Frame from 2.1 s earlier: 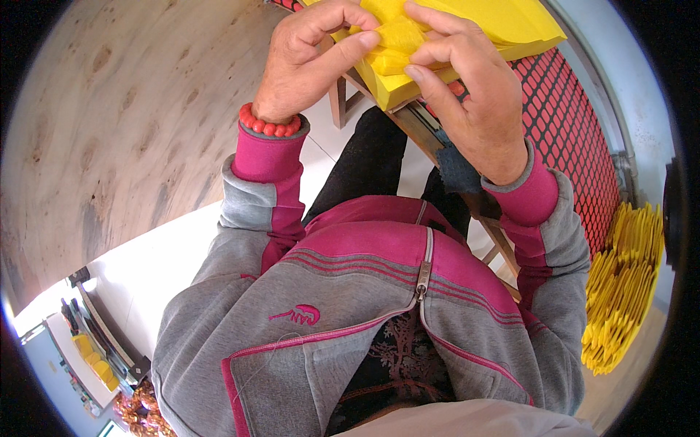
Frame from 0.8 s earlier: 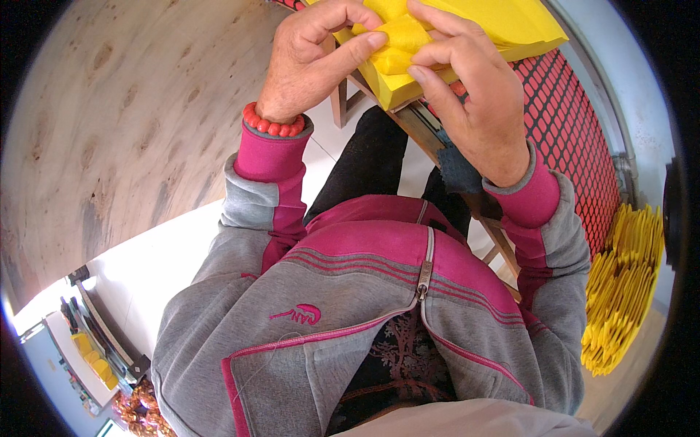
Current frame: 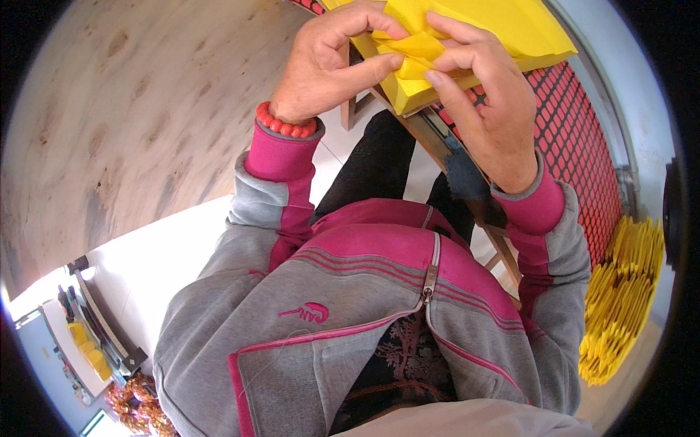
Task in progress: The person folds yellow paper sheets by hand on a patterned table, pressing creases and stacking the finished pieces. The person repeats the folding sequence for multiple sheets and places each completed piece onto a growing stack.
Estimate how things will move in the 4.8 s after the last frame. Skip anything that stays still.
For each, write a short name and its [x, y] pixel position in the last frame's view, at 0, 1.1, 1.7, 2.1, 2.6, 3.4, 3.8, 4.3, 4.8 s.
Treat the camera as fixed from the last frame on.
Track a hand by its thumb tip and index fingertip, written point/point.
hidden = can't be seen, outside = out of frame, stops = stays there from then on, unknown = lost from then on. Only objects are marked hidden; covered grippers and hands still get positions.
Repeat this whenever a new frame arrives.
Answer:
thin bunch of yellow paper sheets: [476, 17] [481, 22] [484, 23] [484, 20] [513, 29] [534, 18] [552, 23] [555, 141] [547, 170]
left hand: [391, 61]/[396, 40] [397, 47]/[391, 42] [384, 60]/[390, 41] [396, 51]/[395, 41] [407, 49]/outside [380, 13]/[412, 0] outside [550, 260]/[557, 249] [570, 152]/[581, 135]

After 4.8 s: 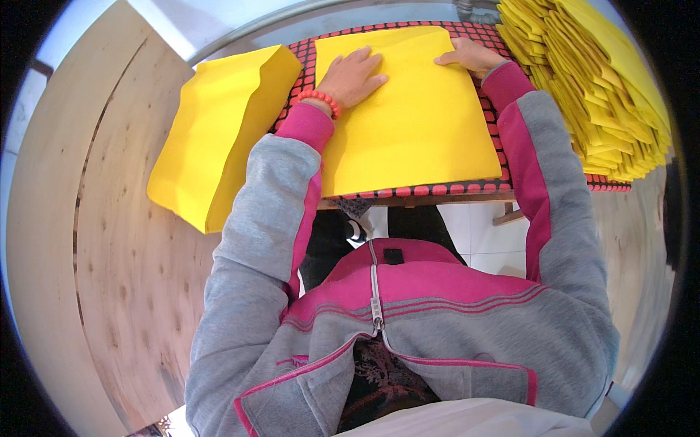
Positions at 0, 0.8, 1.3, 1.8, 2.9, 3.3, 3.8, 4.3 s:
thin bunch of yellow paper sheets: [402, 109] [408, 118] [412, 117] [414, 117] [423, 105] [424, 102] [427, 106] [421, 113]
left hand: [384, 80]/[380, 57] [395, 92]/[388, 54] [410, 106]/[399, 65] [412, 104]/[400, 64] [405, 118]/[398, 81] [406, 109]/[393, 83] [399, 102]/[387, 83] [411, 116]/[408, 77]
right hand: [433, 59]/[431, 57] [430, 43]/[437, 37] [427, 43]/[429, 44] [441, 44]/[445, 54] [451, 46]/[454, 45] [454, 33]/[458, 47] [462, 49]/[465, 52] [467, 75]/[461, 65]

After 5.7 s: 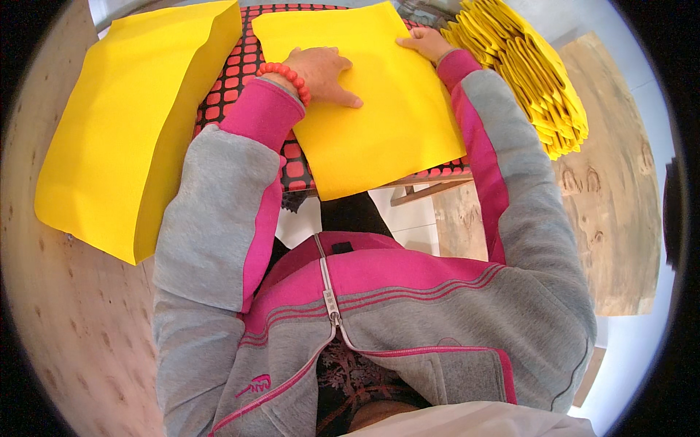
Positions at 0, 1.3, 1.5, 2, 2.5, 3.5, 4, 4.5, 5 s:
thin bunch of yellow paper sheets: [361, 96] [363, 109] [361, 110] [368, 80] [348, 68] [383, 112] [372, 97] [364, 90] [365, 88]
left hand: [356, 104]/[343, 65] [344, 97]/[332, 59] [341, 97]/[330, 59] [326, 73]/[315, 34] [384, 152]/[378, 108] [353, 147]/[351, 147] [257, 150]/[263, 136] [247, 94]/[241, 91] [246, 91]/[237, 91]
right hand: [397, 38]/[400, 45] [407, 42]/[411, 51] [403, 49]/[406, 58] [417, 38]/[413, 40] [418, 78]/[410, 73] [392, 171]/[398, 141] [454, 143]/[448, 128] [450, 106]/[445, 97] [447, 101]/[449, 100]

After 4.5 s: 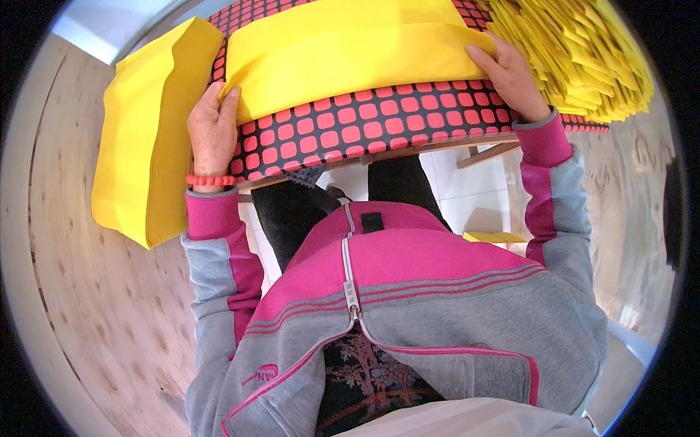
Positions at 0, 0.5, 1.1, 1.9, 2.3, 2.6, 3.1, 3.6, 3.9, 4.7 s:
left hand: [235, 90]/[232, 87] [235, 86]/[231, 88] [235, 88]/[228, 92] [236, 86]/[227, 92] [230, 84]/[226, 89] [231, 84]/[225, 90] [230, 84]/[227, 91] [312, 91]/[304, 53] [398, 119]/[375, 64] [371, 132]/[343, 73]
right hand: [468, 50]/[464, 40] [463, 43]/[469, 42] [462, 44]/[472, 26] [479, 50]/[477, 34] [472, 49]/[474, 33] [468, 43]/[469, 23] [467, 45]/[469, 27] [466, 44]/[468, 27] [468, 45]/[469, 30] [363, 135]/[375, 80]

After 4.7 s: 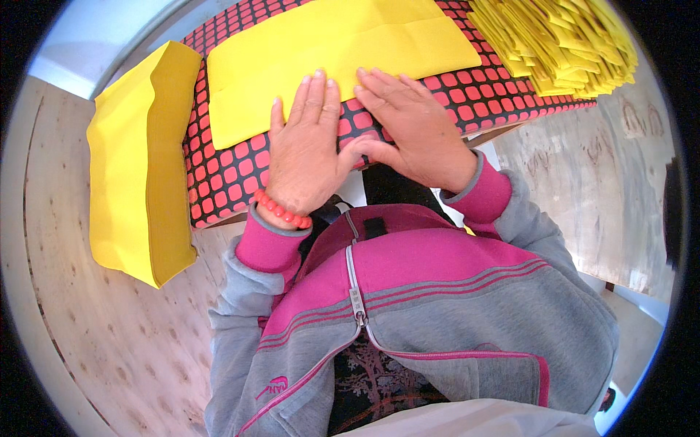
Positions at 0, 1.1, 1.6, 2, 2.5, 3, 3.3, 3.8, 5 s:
thin bunch of yellow paper sheets: [334, 57] [337, 59] [325, 59] [326, 59] [319, 47] [358, 59] [352, 102] [344, 137] [340, 100]
left hand: [365, 140]/[329, 83] [300, 146]/[273, 103] [364, 135]/[348, 85] [272, 137]/[252, 105] [281, 100]/[300, 71] [275, 94]/[259, 68] [312, 153]/[358, 155] [314, 201]/[333, 169] [305, 193]/[286, 148]
right hand: [358, 144]/[363, 86] [430, 100]/[438, 66] [383, 118]/[374, 82] [456, 83]/[466, 54] [407, 69]/[395, 39] [446, 128]/[447, 122] [373, 197]/[380, 195] [479, 112]/[480, 60] [336, 160]/[336, 151]

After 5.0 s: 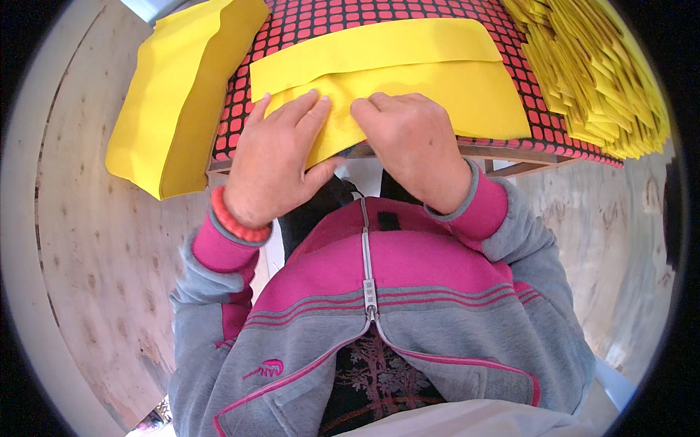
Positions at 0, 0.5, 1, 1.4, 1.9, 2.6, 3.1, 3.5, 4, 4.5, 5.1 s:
thin bunch of yellow paper sheets: [388, 79] [375, 90] [375, 80] [382, 68] [378, 64] [377, 66] [369, 69] [374, 67] [384, 64] [388, 63] [395, 65]
left hand: [331, 152]/[327, 106] [300, 145]/[324, 105] [277, 134]/[285, 120] [266, 96]/[266, 97] [267, 90]/[265, 82] [261, 84]/[255, 84] [256, 79]/[247, 66] [255, 81]/[249, 67] [363, 81]/[365, 48] [403, 96]/[395, 54] [401, 86]/[396, 52]
right hand: [369, 129]/[372, 122] [380, 139]/[369, 123] [498, 134]/[475, 108] [500, 81]/[490, 68] [497, 72]/[500, 62] [493, 68]/[498, 63] [495, 69]/[499, 51] [492, 65]/[497, 49] [488, 66]/[496, 49] [479, 66]/[487, 40] [428, 105]/[440, 82]

